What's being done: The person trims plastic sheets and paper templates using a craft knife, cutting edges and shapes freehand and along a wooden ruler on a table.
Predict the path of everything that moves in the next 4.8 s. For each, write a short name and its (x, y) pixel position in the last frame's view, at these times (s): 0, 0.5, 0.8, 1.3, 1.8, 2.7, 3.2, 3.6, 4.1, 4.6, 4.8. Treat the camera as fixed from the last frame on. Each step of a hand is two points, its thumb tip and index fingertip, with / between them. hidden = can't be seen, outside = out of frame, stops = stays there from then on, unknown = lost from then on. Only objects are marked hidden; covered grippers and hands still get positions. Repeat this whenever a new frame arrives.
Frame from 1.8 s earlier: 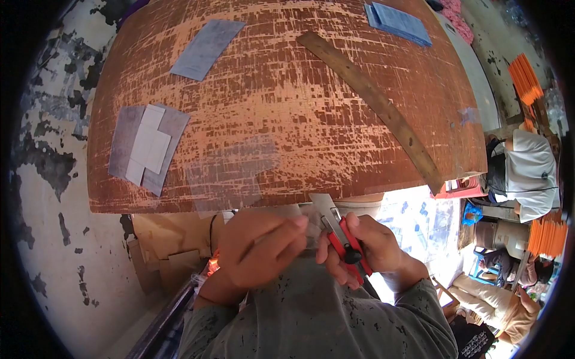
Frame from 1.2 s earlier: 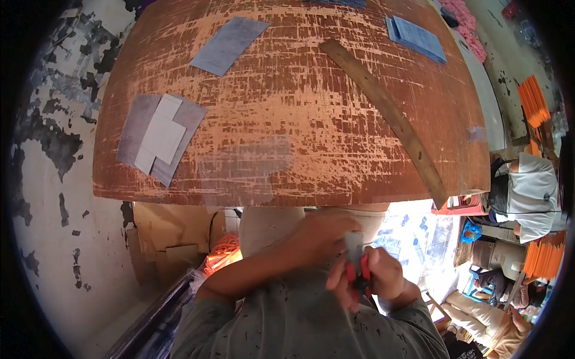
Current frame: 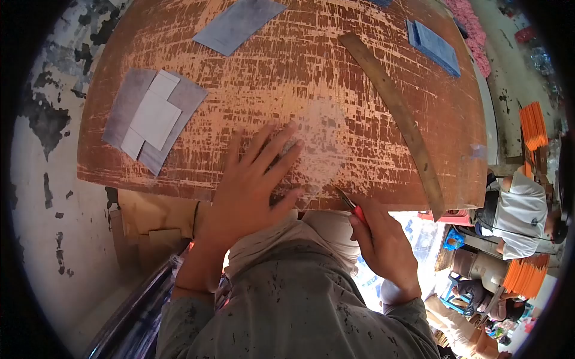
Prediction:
red craft knife: (357, 211) (334, 192) (335, 186) (326, 180) (328, 180) (324, 181) (322, 180) (322, 179) (322, 180) (330, 186) (336, 190)
clear plastic sheet: (310, 148) (308, 144) (308, 136) stops
left hand: (294, 190)/(298, 148) (299, 183)/(294, 139) (297, 183)/(293, 138) (294, 183)/(296, 132) (294, 181)/(295, 130) stops
right hand: (352, 222)/(349, 196) (336, 207)/(330, 168) (337, 202)/(332, 161) (334, 204)/(322, 158) (332, 199)/(325, 154) (332, 194)/(320, 158) (328, 198)/(320, 154) (330, 193)/(318, 156) (336, 199)/(321, 157) (341, 199)/(327, 163) (345, 202)/(333, 167)

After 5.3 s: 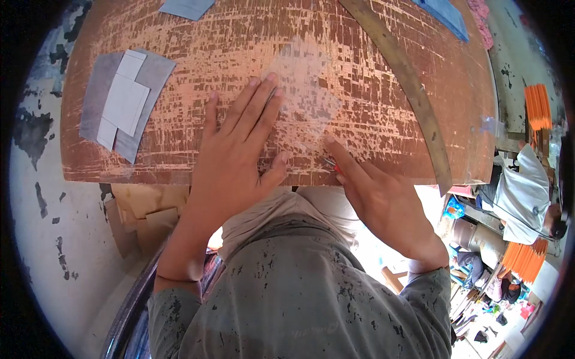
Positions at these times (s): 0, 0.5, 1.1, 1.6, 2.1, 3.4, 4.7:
red craft knife: (336, 168) (366, 170) (357, 178) (315, 165) (299, 154) (291, 147) (286, 140)
clear plastic sheet: (296, 99) (282, 102) (268, 119) (243, 136) (228, 136) (231, 127) (231, 128)
left hand: (277, 154)/(278, 91) (272, 158)/(271, 101) (294, 147)/(278, 89) (270, 169)/(250, 106) (253, 162)/(230, 100) (266, 151)/(225, 85) (268, 149)/(225, 83)
right hand: (351, 187)/(336, 139) (368, 180)/(361, 143) (354, 189)/(352, 149) (328, 182)/(306, 136) (316, 175)/(291, 129) (312, 172)/(284, 120) (297, 154)/(275, 117)

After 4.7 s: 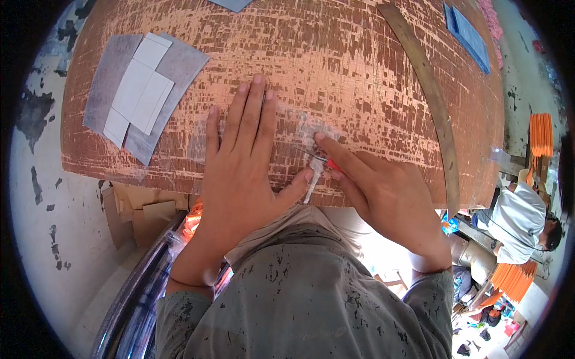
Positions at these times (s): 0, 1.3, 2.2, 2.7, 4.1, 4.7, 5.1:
red craft knife: (330, 163) (330, 166) (342, 174) (349, 177) (375, 185) (363, 220) (431, 194)
clear plastic sheet: (271, 142) (271, 141) (273, 142) (273, 143) (287, 153) (275, 184) (350, 192)
right hand: (338, 178)/(321, 138) (340, 180)/(321, 141) (356, 190)/(339, 151) (363, 199)/(349, 155) (363, 191)/(369, 159) (344, 225)/(343, 199) (395, 194)/(401, 190)

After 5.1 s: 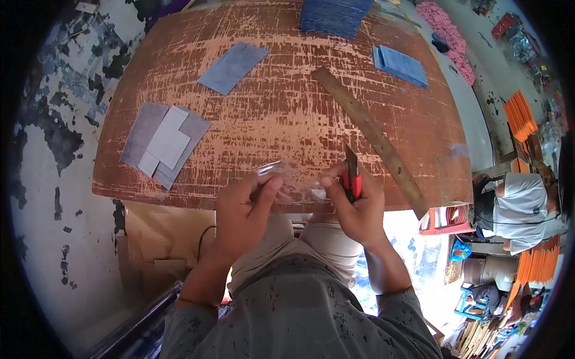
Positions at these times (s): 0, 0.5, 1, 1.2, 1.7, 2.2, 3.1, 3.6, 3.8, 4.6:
red craft knife: (353, 178) (490, 207) (404, 198) (389, 170) (404, 149) (402, 148) (395, 147) (395, 147) (396, 146) (440, 35)
clear plastic sheet: (287, 182) (281, 179) (317, 147) (307, 143) (312, 130) (311, 128) (304, 130) (303, 130) (306, 130) (357, 15)
left hand: (275, 181)/(280, 181) (266, 183)/(271, 175) (275, 154)/(270, 132) (277, 152)/(275, 133) (261, 143)/(267, 139) (255, 139)/(261, 135) (250, 144)/(255, 139) (250, 145)/(256, 141) (250, 145)/(256, 140) (223, 176)/(216, 163)
right hand: (324, 183)/(327, 180) (484, 197)/(489, 196) (380, 197)/(379, 173) (350, 173)/(356, 162) (365, 148)/(371, 141) (363, 148)/(370, 140) (357, 150)/(363, 141) (358, 149)/(365, 141) (358, 149)/(365, 141) (410, 29)/(411, 28)

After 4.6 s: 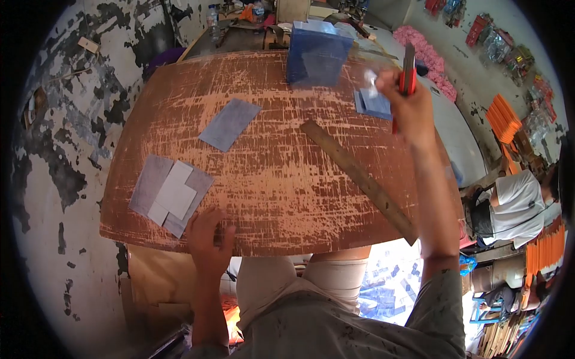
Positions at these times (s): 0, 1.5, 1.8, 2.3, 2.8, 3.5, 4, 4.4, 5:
red craft knife: (407, 79) (366, 25) (366, 25) (367, 26) (368, 26) (362, 26) (362, 26) (369, 26) (354, 215)
clear plastic sheet: (334, 74) (325, 28) stops
left hand: (230, 226)/(223, 214) (229, 224)/(223, 212) (229, 225)/(224, 212) (230, 223)/(225, 213) (230, 224)/(225, 213) (230, 224)/(225, 215) (230, 224)/(225, 214) (229, 225)/(224, 214) (205, 222)/(197, 210)
right hand: (380, 79)/(382, 78) (349, 27)/(355, 32) (348, 28)/(355, 34) (347, 31)/(355, 36) (348, 30)/(357, 36) (347, 34)/(354, 37) (349, 36)/(354, 36) (354, 29)/(361, 36) (344, 213)/(349, 208)

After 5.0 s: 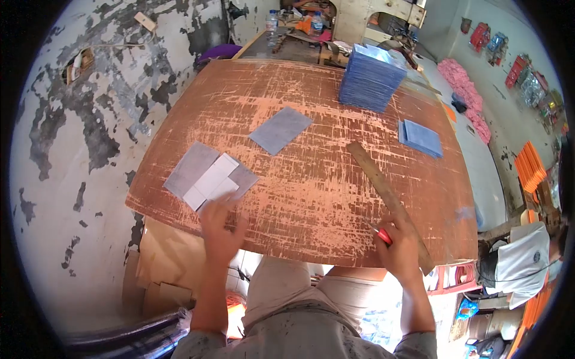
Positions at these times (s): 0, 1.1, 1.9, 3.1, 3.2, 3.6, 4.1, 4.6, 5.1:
red craft knife: (384, 236) (381, 262) (360, 247) (378, 250) (380, 252) (379, 248) (460, 249) (474, 226) (473, 225)
white paper template with greyish plastic sheets: (217, 181) (257, 196) (299, 244) (320, 237) (323, 238) (325, 237) (317, 237) stops
left hand: (244, 217)/(239, 203) (238, 210)/(236, 189) (276, 248)/(267, 230) (290, 238)/(278, 216) (290, 239)/(278, 215) (291, 239)/(281, 216) (284, 238)/(270, 212) stops
right hand: (375, 233)/(380, 229) (362, 258)/(370, 244) (341, 246)/(344, 235) (358, 243)/(364, 238) (360, 243)/(365, 238) (363, 244)/(368, 238) (447, 238)/(448, 236) (463, 229)/(465, 222) (462, 231)/(467, 223)

